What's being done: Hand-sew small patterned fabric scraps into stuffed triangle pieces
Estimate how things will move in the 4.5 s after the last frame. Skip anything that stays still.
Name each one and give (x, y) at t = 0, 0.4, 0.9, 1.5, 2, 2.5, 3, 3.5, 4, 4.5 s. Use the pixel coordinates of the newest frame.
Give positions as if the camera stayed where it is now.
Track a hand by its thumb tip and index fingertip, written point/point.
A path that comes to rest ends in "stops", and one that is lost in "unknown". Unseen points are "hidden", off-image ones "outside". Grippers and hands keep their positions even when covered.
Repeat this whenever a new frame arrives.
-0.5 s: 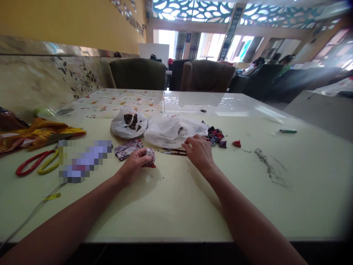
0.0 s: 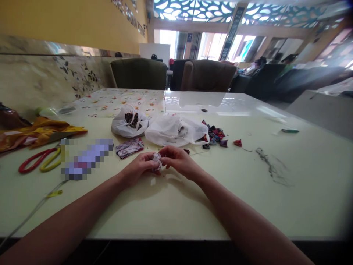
left hand: (160, 165)/(163, 162) (163, 168)/(163, 166) (162, 160)/(158, 161) (160, 158)/(153, 160) (163, 159)/(157, 158) (162, 158)/(159, 155) stops
right hand: (161, 159)/(160, 155) (159, 159)/(164, 160) (160, 156)/(165, 159) (159, 159)/(163, 162) (162, 158)/(164, 162) (163, 156)/(166, 159) (160, 156)/(163, 158) (164, 157)/(164, 157) (159, 161)/(163, 160) (165, 157)/(166, 157)

